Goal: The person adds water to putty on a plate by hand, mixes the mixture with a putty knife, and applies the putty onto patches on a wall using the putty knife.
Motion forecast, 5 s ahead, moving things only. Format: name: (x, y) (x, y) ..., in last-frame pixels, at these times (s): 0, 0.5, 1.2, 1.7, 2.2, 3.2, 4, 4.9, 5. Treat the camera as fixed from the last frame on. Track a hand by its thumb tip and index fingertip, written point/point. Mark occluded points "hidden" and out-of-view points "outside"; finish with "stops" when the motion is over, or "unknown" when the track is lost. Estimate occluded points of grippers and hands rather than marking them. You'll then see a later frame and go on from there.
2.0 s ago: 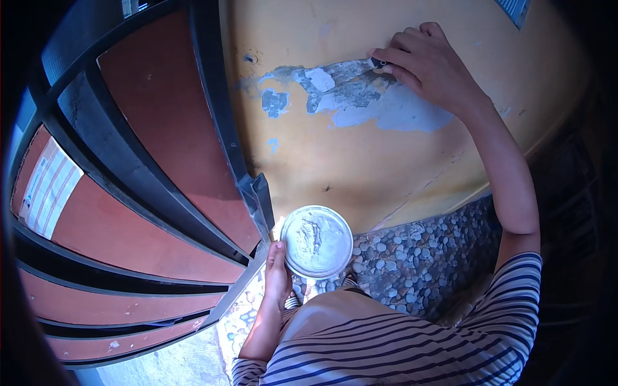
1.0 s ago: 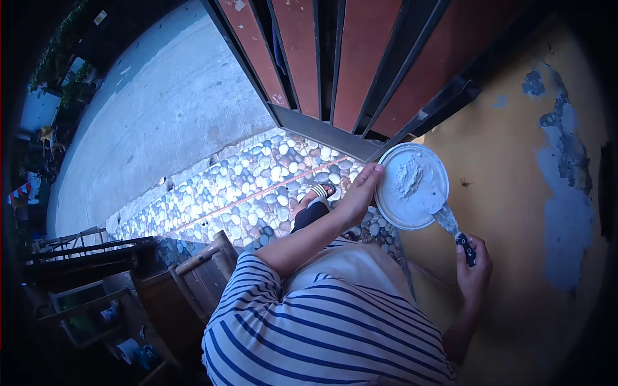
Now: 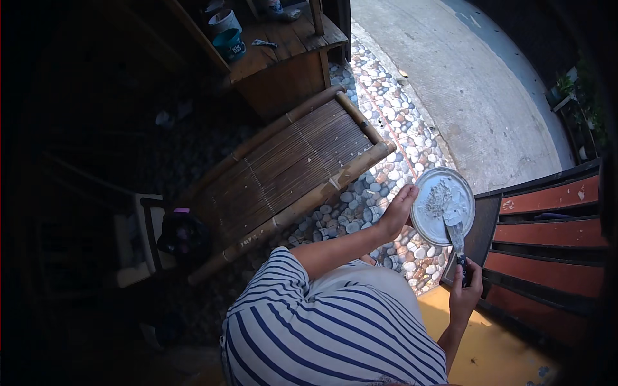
round white plate with putty: (442, 207) (369, 221) (287, 250) (288, 236) (339, 159) (323, 64) (289, 45) (264, 48) (256, 44)
black-handled putty knife: (458, 247) (398, 248) (315, 258) (312, 243) (378, 167) (350, 66) (311, 37) (280, 36) (273, 32)
left hand: (414, 188)/(423, 192) (337, 225)/(350, 223) (262, 272)/(268, 259) (264, 262)/(267, 250) (302, 175)/(309, 164) (301, 77)/(305, 75) (283, 55)/(279, 60) (261, 53)/(260, 63) (253, 50)/(253, 57)
right hand: (460, 267)/(466, 261) (406, 264)/(411, 258) (336, 270)/(335, 259) (331, 254)/(335, 238) (399, 184)/(398, 171) (384, 48)/(380, 59) (322, 32)/(320, 33) (219, 26)/(210, 26) (217, 26)/(211, 28)

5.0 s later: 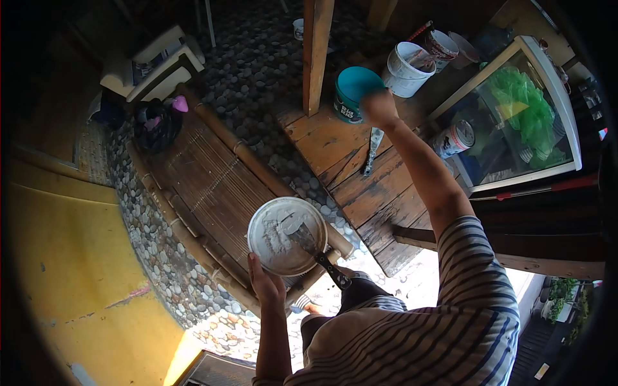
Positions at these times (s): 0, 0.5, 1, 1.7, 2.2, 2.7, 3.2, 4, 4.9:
round white plate with putty: (287, 236) (315, 168) (338, 126) (347, 122) (352, 116) (358, 112) (357, 111) (355, 116) (361, 111)
black-handled putty knife: (317, 253) (344, 187) (366, 145) (371, 139) (375, 133) (381, 128) (380, 128) (378, 134) (384, 128)
left hand: (251, 255)/(258, 244) (276, 181)/(283, 175) (303, 131)/(308, 129) (314, 124)/(319, 123) (321, 117)/(324, 117) (328, 110)/(332, 112) (327, 110)/(331, 111) (325, 118)/(328, 116) (332, 111)/(336, 109)
right hand: (367, 109)/(363, 98) (360, 84)/(359, 89) (363, 92)/(362, 92) (356, 91)/(359, 92) (361, 74)/(361, 80) (357, 74)/(357, 84) (354, 81)/(355, 89) (355, 95)/(358, 94) (354, 90)/(356, 96)

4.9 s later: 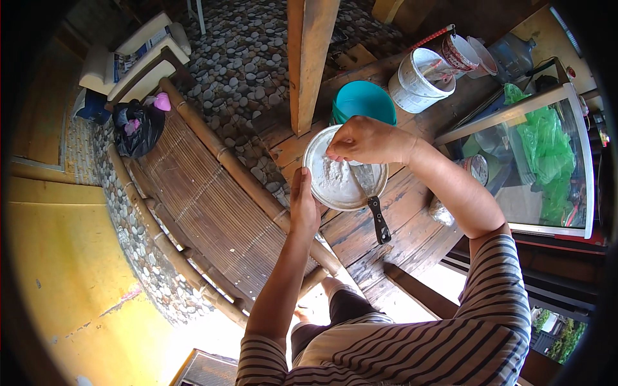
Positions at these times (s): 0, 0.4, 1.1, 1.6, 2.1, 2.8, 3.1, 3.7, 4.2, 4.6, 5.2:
round white plate with putty: (345, 168) (341, 169) (339, 172) (340, 171) (333, 174) (299, 198) (272, 227) (183, 326) (177, 372) (172, 381) (142, 378)
black-handled putty knife: (372, 196) (367, 196) (365, 199) (367, 198) (361, 201) (336, 226) (307, 251) (205, 346) (180, 376) outside (132, 385)
left hand: (304, 170)/(312, 162) (299, 171)/(309, 166) (298, 175)/(306, 167) (300, 175)/(309, 166) (293, 178)/(301, 168) (256, 211)/(266, 197) (233, 242)/(245, 228) (173, 335)/(177, 325) (179, 383)/(179, 376) outside outside/(148, 381)
right hand: (332, 154)/(336, 155) (356, 98)/(354, 103) (356, 103)/(358, 107) (350, 106)/(356, 114) (320, 158)/(326, 165) (283, 214)/(276, 206) (267, 270)/(254, 264) (216, 356)/(221, 348) (189, 381)/(182, 374) outside/(163, 385) outside/(127, 382)

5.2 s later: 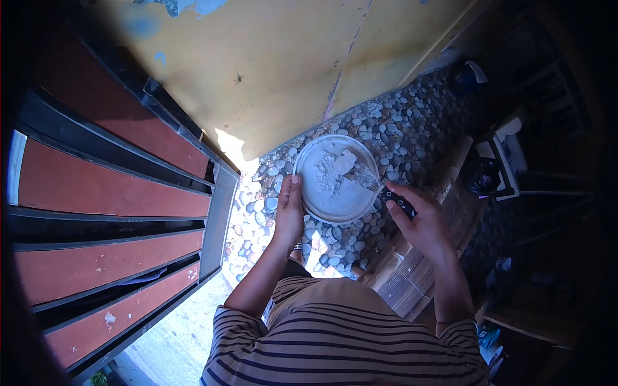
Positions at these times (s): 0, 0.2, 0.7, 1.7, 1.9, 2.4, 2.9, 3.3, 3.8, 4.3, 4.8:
round white plate with putty: (336, 179) (326, 166) (324, 126) (320, 97) (303, 102) (282, 105) (284, 99) (294, 94) (299, 89) stops
black-handled putty knife: (379, 188) (364, 182) (348, 109) (340, 71) (346, 80) (326, 105) (329, 75) (323, 81) (327, 74) (326, 83) (328, 76)
left hand: (295, 178)/(305, 175) (286, 164)/(297, 163) (284, 131)/(297, 133) (284, 107)/(289, 106) (271, 113)/(279, 111) (249, 123)/(262, 122) (252, 115)/(256, 114) (261, 111)/(271, 109) (265, 103)/(277, 103) (266, 106)/(275, 108) (270, 104)/(279, 106)
right hand: (394, 204)/(395, 185) (380, 195)/(379, 176) (368, 113)/(361, 102) (358, 71)/(347, 65) (368, 80)/(356, 73) (350, 111)/(338, 97) (352, 80)/(340, 67) (343, 87)/(333, 76) (349, 79)/(339, 65) (347, 92)/(339, 80) (347, 84)/(338, 72)

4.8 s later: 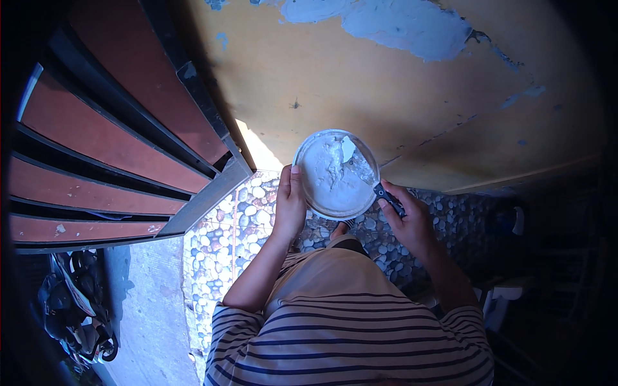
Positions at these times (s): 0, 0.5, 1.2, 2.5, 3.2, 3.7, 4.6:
round white plate with putty: (336, 175) (344, 178) (343, 173) (341, 172) (348, 184) (341, 179) (340, 176)
black-handled putty knife: (373, 180) (383, 180) (369, 184) (401, 183) (382, 186) (389, 179) (373, 192)
right hand: (384, 203)/(386, 184) (395, 202)/(397, 183) (394, 211)/(384, 190) (420, 200)/(416, 182) (401, 197)/(394, 183) (409, 189)/(401, 177) (394, 213)/(383, 197)

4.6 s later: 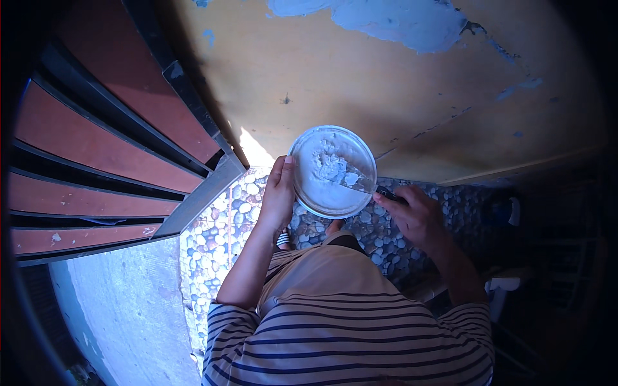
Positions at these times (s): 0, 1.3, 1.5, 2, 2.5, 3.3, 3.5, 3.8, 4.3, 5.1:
round white plate with putty: (333, 172) (331, 167) (330, 163) (323, 154) (328, 156) (342, 159) (340, 162) (337, 159) stops
black-handled putty knife: (368, 187) (373, 189) (367, 185) (373, 188) (354, 183) (373, 182) (386, 186) (378, 180) stops
right hand: (390, 208)/(378, 193) (397, 214)/(385, 200) (384, 212)/(377, 194) (394, 213)/(384, 196) (371, 208)/(363, 192) (396, 191)/(387, 185) (408, 190)/(400, 192) (405, 186)/(396, 189) (400, 184)/(394, 185) (398, 186)/(392, 187)

